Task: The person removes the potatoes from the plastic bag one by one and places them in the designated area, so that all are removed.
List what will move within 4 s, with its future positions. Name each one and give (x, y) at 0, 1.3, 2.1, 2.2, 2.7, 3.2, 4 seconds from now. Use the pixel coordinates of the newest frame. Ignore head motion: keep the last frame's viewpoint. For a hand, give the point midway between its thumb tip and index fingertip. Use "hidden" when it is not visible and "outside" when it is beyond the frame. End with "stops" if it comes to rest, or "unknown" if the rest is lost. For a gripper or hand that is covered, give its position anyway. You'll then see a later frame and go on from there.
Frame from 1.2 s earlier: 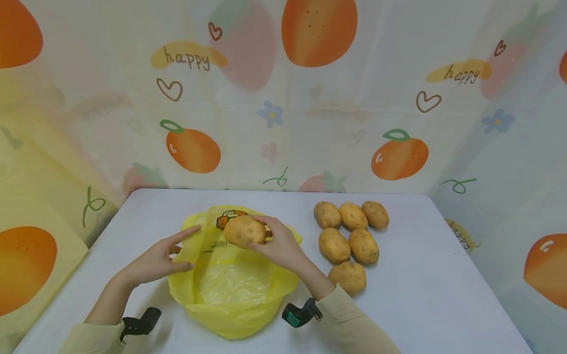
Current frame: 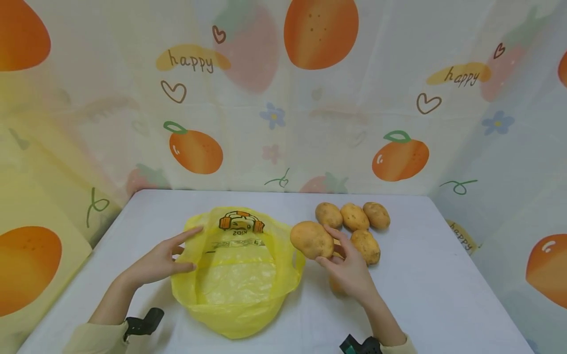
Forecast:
yellow-brown potato: (312, 240) (380, 259) (390, 273) (390, 276) (388, 279) stops
right hand: (314, 243) (380, 260) (391, 275) (391, 277) (390, 282) (388, 283) (394, 275)

